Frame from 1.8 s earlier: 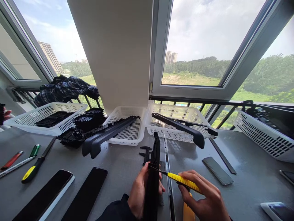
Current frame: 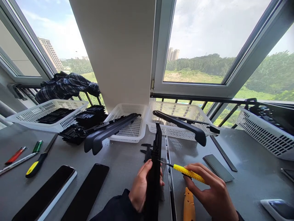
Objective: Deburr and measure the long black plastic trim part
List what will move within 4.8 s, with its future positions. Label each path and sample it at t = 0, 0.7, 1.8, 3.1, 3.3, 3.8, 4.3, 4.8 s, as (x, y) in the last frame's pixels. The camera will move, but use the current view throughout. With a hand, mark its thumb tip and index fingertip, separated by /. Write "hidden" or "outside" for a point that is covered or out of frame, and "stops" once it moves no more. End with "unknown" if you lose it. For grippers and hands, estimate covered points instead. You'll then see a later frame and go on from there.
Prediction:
long black plastic trim part: (154, 172) (151, 171) hidden (154, 165) (154, 165) (151, 165) stops
yellow and black utility knife: (184, 171) (180, 182) (180, 174) (177, 178) (179, 177) (180, 176) (181, 177) (182, 178)
left hand: (153, 159)/(160, 166) (149, 156)/(155, 161) unknown
right hand: (185, 175)/(183, 170) (183, 185)/(180, 184) (181, 176)/(180, 175) (178, 182)/(177, 180) (178, 181)/(177, 179) (180, 181)/(179, 179) (183, 180)/(182, 179) (183, 181)/(182, 180)

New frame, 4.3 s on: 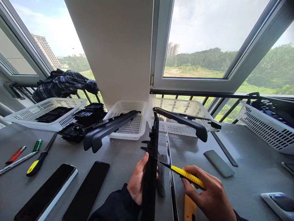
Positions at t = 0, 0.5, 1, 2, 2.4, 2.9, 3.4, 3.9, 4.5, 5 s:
long black plastic trim part: (152, 162) (151, 162) (150, 161) (153, 161) (150, 159) (148, 158) (152, 158) (153, 159) (155, 148) (154, 147)
yellow and black utility knife: (182, 173) (182, 174) (182, 173) (182, 179) (180, 188) (178, 184) (178, 190) (178, 184) (183, 167) (184, 174)
left hand: (148, 151)/(153, 162) (147, 150)/(153, 162) (147, 150)/(152, 162) (150, 153)/(154, 159) (148, 150)/(152, 160) (147, 150)/(153, 152) (149, 153)/(156, 156) (150, 153)/(157, 157) (151, 152)/(164, 158) (150, 154)/(158, 159)
right hand: (184, 176)/(182, 175) (184, 177)/(182, 175) (184, 176)/(182, 176) (185, 182)/(182, 182) (185, 193)/(181, 193) (180, 186)/(181, 191) (179, 188)/(181, 193) (179, 184)/(180, 187) (183, 171)/(182, 171) (184, 175)/(185, 180)

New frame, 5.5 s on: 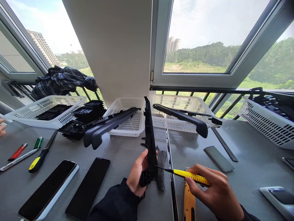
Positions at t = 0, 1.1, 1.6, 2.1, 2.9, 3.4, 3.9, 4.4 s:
yellow and black utility knife: (185, 174) (185, 169) (183, 169) (183, 169) (183, 169) (182, 168) (182, 166) (181, 169)
left hand: (147, 150)/(156, 152) (150, 149)/(157, 153) (153, 152)/(160, 151) (158, 155)/(163, 153) (159, 156)/(162, 153) (160, 157)/(160, 151) (159, 157)/(158, 147) (152, 153)/(157, 146)
right hand: (186, 175)/(188, 180) (185, 172)/(187, 176) (182, 173)/(184, 176) (183, 173)/(184, 175) (184, 175)/(183, 174) (183, 173)/(181, 173) (182, 171)/(181, 173) (180, 173)/(181, 175)

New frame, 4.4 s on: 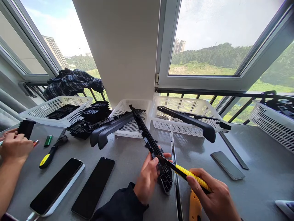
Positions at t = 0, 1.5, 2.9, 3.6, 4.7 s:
yellow and black utility knife: (187, 173) (181, 178) (180, 176) (180, 177) (178, 178)
left hand: (157, 155)/(161, 149) (140, 148)/(163, 148) (141, 147)/(166, 149) (139, 147)/(165, 149) (138, 147)/(165, 149)
right hand: (186, 178)/(186, 180) (181, 181)/(180, 181) (180, 182)/(178, 179) (180, 184)/(179, 179) (180, 185)/(175, 176)

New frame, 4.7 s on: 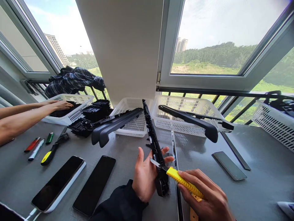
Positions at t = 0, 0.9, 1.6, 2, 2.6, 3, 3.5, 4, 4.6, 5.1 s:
long black plastic trim part: (155, 145) (154, 145) (153, 142) (152, 141) (150, 140) (150, 139) (150, 139) (152, 139) stops
yellow and black utility knife: (180, 177) (184, 179) (185, 181) (184, 179) (186, 184) (189, 187) (189, 187) (183, 186) (183, 188) (182, 186)
left hand: (140, 146)/(166, 148) (152, 147)/(162, 146) (151, 147)/(158, 146) (152, 149)/(158, 144) (150, 147)/(156, 143) (149, 146)/(156, 143) (148, 147)/(156, 144) (151, 149)/(160, 148) stops
right hand: (181, 185)/(176, 175) (185, 182)/(182, 180) (186, 185)/(184, 184) (186, 183)/(182, 180) (187, 186)/(185, 188) (190, 189)/(188, 190) (190, 189)/(188, 189) (183, 187)/(183, 191) (184, 189)/(184, 193) (183, 189)/(180, 186)

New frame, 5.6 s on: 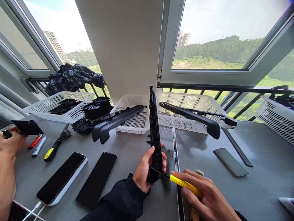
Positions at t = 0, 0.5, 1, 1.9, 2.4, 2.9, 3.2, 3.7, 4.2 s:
long black plastic trim part: (155, 134) (159, 129) (160, 128) (152, 135) (153, 135) (154, 135) (154, 134) (156, 130) (155, 133)
yellow and black utility knife: (181, 183) (185, 185) (185, 187) (184, 189) (184, 191) (182, 192) (184, 186) (185, 184) (188, 185)
left hand: (155, 145)/(163, 145) (159, 148)/(168, 147) (160, 148)/(168, 148) (151, 143)/(161, 143) (152, 143)/(162, 143) (154, 144)/(163, 144) stops
right hand: (181, 188)/(170, 177) (180, 187)/(173, 180) (182, 188)/(173, 180) (180, 191)/(174, 181) (180, 193)/(174, 184) (177, 195)/(173, 187) (179, 188)/(175, 184) (181, 187)/(176, 180) (183, 187)/(179, 182)

